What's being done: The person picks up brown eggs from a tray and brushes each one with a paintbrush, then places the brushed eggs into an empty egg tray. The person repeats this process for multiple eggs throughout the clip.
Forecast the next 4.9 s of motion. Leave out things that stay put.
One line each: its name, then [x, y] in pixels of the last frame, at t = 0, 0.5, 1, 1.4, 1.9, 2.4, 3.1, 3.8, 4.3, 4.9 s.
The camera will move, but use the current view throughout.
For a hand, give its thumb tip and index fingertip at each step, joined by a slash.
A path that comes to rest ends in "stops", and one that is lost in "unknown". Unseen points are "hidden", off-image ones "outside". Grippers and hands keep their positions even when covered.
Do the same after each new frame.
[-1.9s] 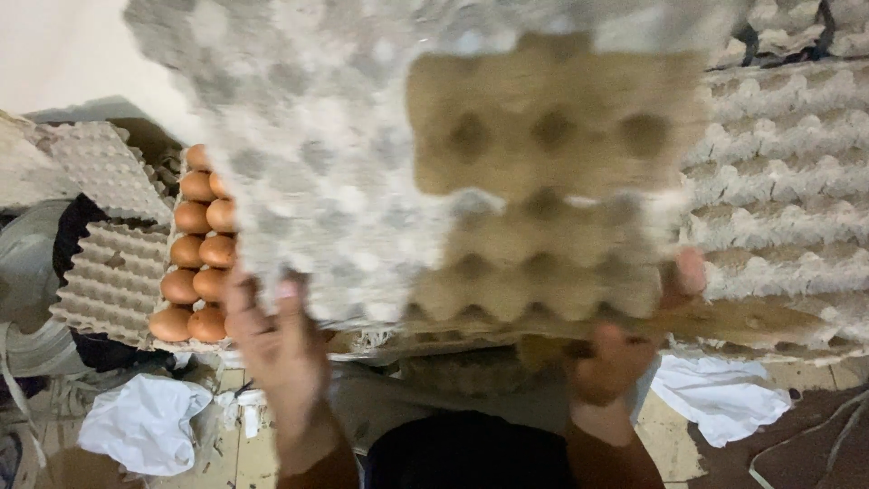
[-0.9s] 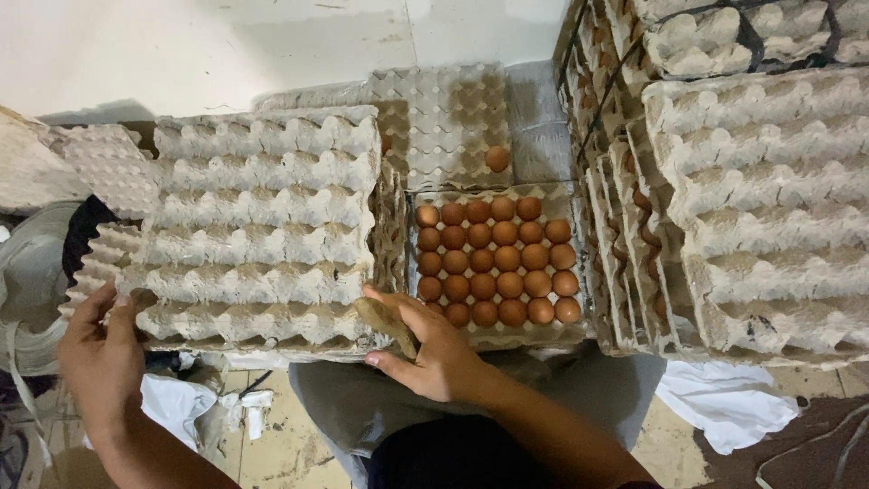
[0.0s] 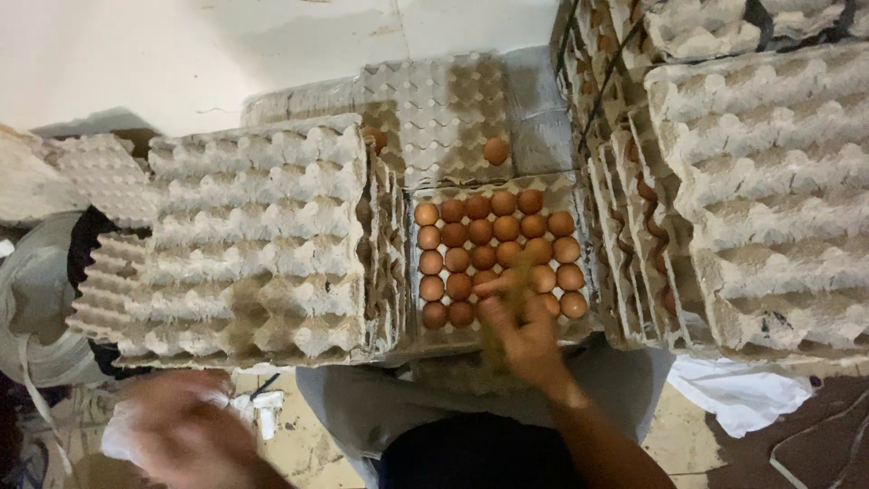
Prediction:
wooden-handled paintbrush: [506, 302] [576, 286] [569, 294] [570, 292] [567, 287] [572, 307] [557, 284] [540, 300] [541, 307] [562, 293]
glossy brown egg: [460, 314] [465, 304] [470, 294] [474, 286] [481, 278] [480, 281] [474, 281] [473, 278] [476, 282] [480, 287]
left hand: [179, 422]/[188, 399] [474, 324]/[482, 293] [468, 313]/[470, 295] [457, 277]/[478, 274] [501, 296]/[474, 265] [492, 300]/[481, 263] [466, 284]/[476, 254] [463, 278]/[482, 259] [466, 280]/[481, 256] [468, 284]/[485, 270]
right hand: [488, 300]/[480, 291] [541, 282]/[579, 271] [531, 291]/[560, 280] [532, 299]/[574, 267] [531, 292]/[570, 253] [516, 320]/[552, 285] [513, 291]/[547, 267] [500, 302]/[531, 285] [499, 309]/[528, 291] [520, 291]/[554, 274]

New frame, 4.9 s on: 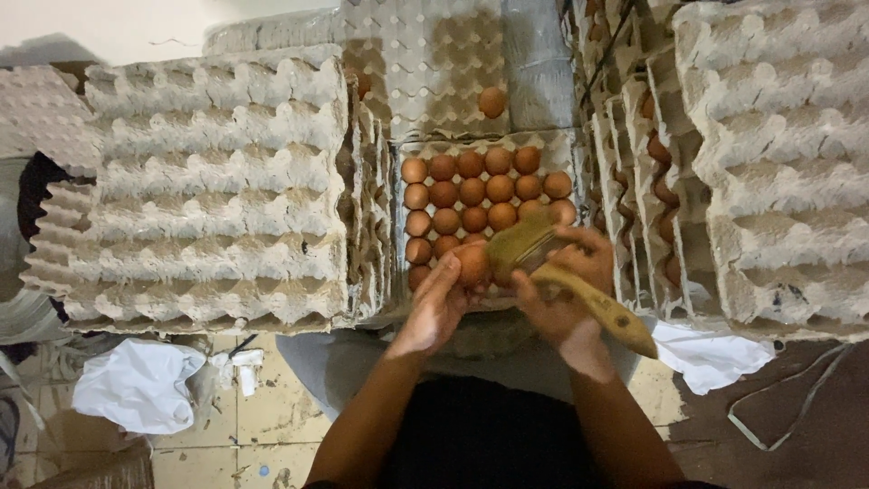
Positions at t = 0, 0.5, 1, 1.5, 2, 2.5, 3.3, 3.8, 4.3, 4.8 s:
wooden-handled paintbrush: [559, 276] [575, 271] [555, 294] [555, 297] [537, 305] [547, 297] [525, 326] [564, 279] [529, 318] [531, 317]
left hand: [457, 260]/[475, 245] [488, 284]/[466, 240] [480, 285]/[468, 244] [453, 271]/[466, 247] [451, 248]/[480, 242] [453, 254]/[479, 235] [440, 247]/[474, 235] [458, 265]/[472, 244] [454, 255]/[474, 243] [451, 265]/[471, 252]
right hand: [514, 272]/[552, 255] [528, 272]/[569, 254] [508, 300]/[541, 311] [505, 299]/[543, 277] [495, 304]/[529, 287] [496, 298]/[535, 279] [473, 325]/[497, 301] [514, 277]/[556, 261] [475, 326]/[508, 307] [489, 312]/[519, 314]

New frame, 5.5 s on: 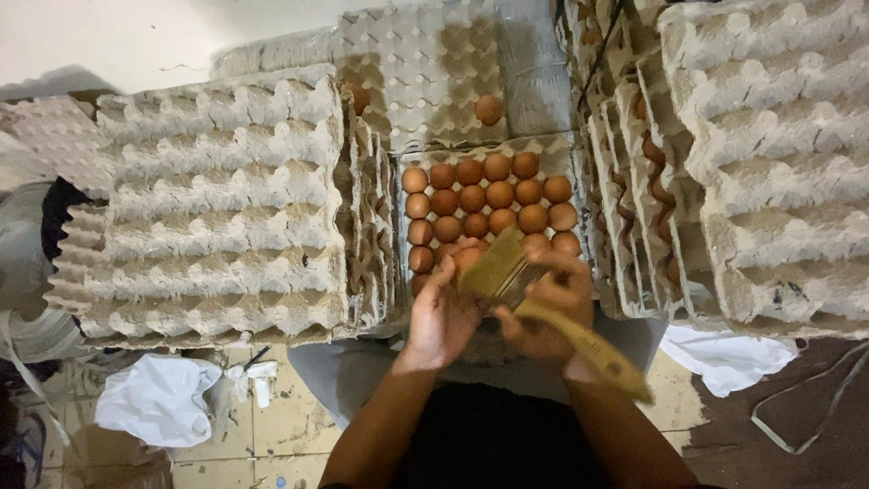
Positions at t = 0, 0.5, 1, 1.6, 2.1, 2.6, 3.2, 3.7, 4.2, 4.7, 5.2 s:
wooden-handled paintbrush: [540, 312] [567, 295] [550, 331] [574, 294] [564, 284] [579, 290] [556, 296] [550, 317] [566, 283] [554, 285] [551, 285]
glossy brown egg: [467, 262] [473, 272] [471, 271] [471, 274] [468, 273] [464, 268] [464, 269] [469, 270] [398, 414] [157, 199] [180, 200]
left hand: [450, 258]/[475, 242] [458, 266]/[480, 249] [456, 261]/[481, 240] [481, 292]/[470, 246] [476, 290]/[475, 251] [466, 281]/[461, 244] [450, 259]/[479, 237] [458, 267]/[489, 254] [406, 450]/[398, 388] [174, 221]/[143, 176] [184, 228]/[172, 181]
right hand: [494, 311]/[527, 297] [514, 292]/[554, 276] [495, 326]/[530, 310] [518, 297]/[560, 278] [510, 284]/[551, 266] [508, 289]/[551, 267] [502, 294]/[539, 279] [495, 319]/[527, 299] [532, 284]/[559, 270] [520, 288]/[545, 272] [519, 289]/[543, 271]

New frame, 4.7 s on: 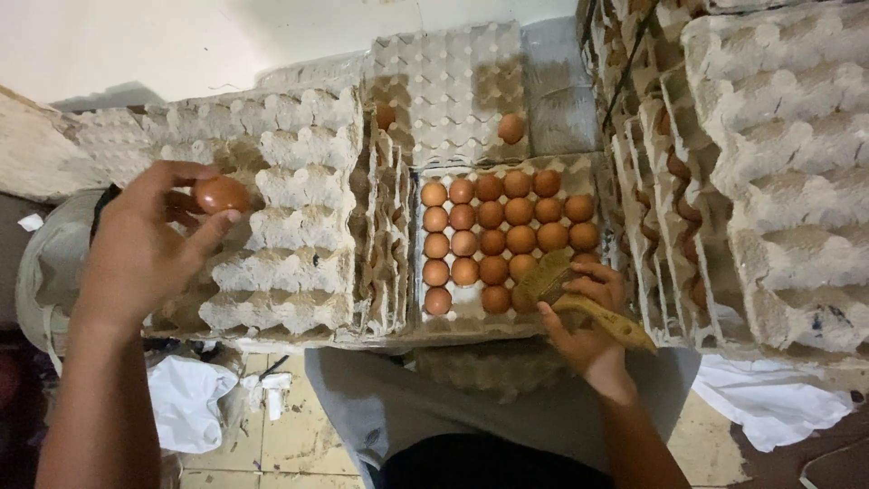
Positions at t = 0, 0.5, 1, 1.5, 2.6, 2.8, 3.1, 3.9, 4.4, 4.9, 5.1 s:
wooden-handled paintbrush: [577, 302] [575, 301] [564, 304] [568, 306] [601, 307] [579, 325] [574, 326] [583, 306] [548, 352] [570, 334] [584, 336]
glossy brown egg: [221, 197] [239, 200] stops
light brown egg: [437, 300] [437, 300] [437, 300] hidden [497, 284] [489, 280] [487, 280] [495, 289] [490, 279] [497, 286] [503, 285]
left hand: [233, 218]/[211, 177] [239, 225]/[234, 183] [401, 453]/[427, 434] [446, 321]/[453, 298] [508, 303]/[492, 258] [502, 296]/[486, 257] [499, 300]/[489, 259] [485, 295]/[502, 267] [474, 270]/[508, 261] [481, 281]/[512, 268] [489, 282]/[515, 258]
right hand: [543, 303]/[569, 288] [542, 304]/[566, 287] [533, 311]/[552, 296] [528, 304]/[569, 273] [545, 312]/[592, 288] [524, 330]/[568, 300] [516, 331]/[556, 302] [528, 301]/[568, 288] [497, 350]/[525, 333] [526, 326]/[556, 331] [528, 330]/[565, 311]

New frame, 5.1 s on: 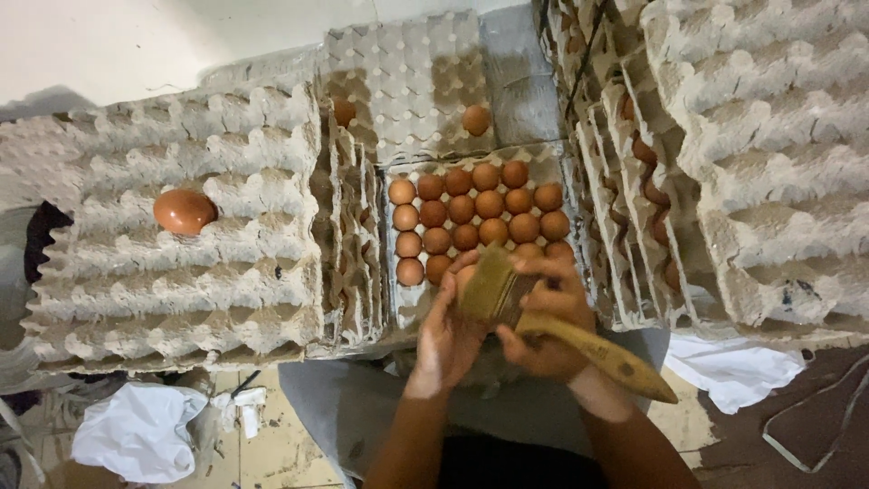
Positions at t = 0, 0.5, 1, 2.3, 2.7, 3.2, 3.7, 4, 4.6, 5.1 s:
wooden-handled paintbrush: [547, 326] [545, 321] [552, 305] [538, 306] [543, 313] [548, 294] [542, 296] [538, 300] [533, 296] [547, 313]
light brown egg: [466, 281] [465, 280] [466, 283] [458, 288] [457, 278] [441, 334] [77, 256] [123, 214] [108, 229] [108, 229]
left hand: [451, 280]/[477, 253] [448, 274]/[474, 253] [452, 283]/[472, 265] [478, 297]/[460, 267] [457, 289]/[456, 256] [427, 349]/[443, 313] [103, 271]/[21, 241] [141, 235]/[90, 208] [373, 445]/[370, 407] [462, 324]/[472, 302]
right hand: [493, 325]/[527, 303] [497, 321]/[528, 320] [508, 302]/[543, 286] [485, 305]/[519, 292] [488, 318]/[523, 295] [508, 290]/[539, 273] [509, 299]/[531, 282] [507, 304]/[530, 285] [508, 302]/[525, 281] [512, 318]/[541, 292]

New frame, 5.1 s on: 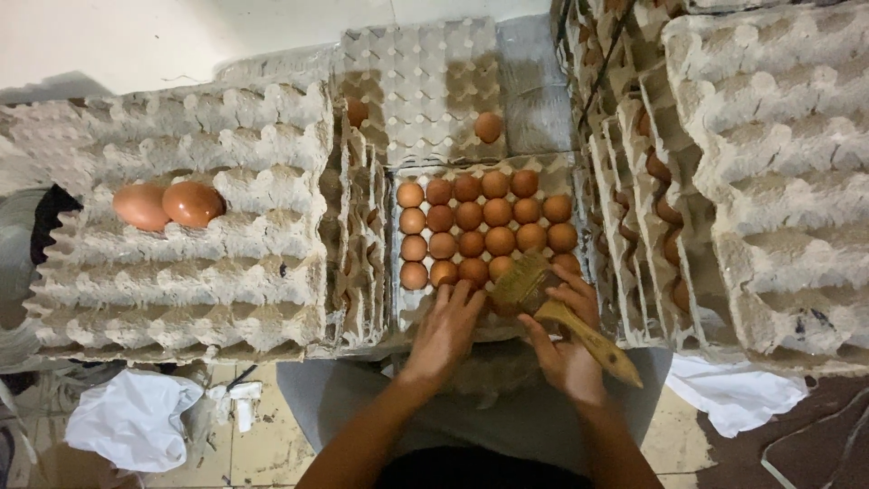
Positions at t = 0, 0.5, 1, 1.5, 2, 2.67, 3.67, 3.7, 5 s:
wooden-handled paintbrush: [557, 312] [587, 314] [559, 319] [559, 314] [559, 311] [557, 309] [547, 331] [543, 339] [585, 309]
brown egg: [468, 288] [461, 283] [446, 271] [440, 270] [464, 280] [458, 281] [466, 281] [466, 281] [479, 289]
left hand: [470, 320]/[481, 299] [466, 291]/[449, 269] [465, 291]/[424, 257] [442, 281]/[433, 251] [473, 298]/[469, 262] [459, 294]/[463, 258] [461, 287]/[477, 259] [461, 288]/[477, 258] [487, 311]/[471, 267]
right hand: [521, 316]/[551, 291] [549, 314]/[582, 294] [522, 323]/[550, 299] [524, 318]/[558, 294] [502, 327]/[543, 291] [504, 317]/[539, 287] [494, 327]/[529, 308] [491, 337]/[525, 315] [533, 308]/[575, 291]

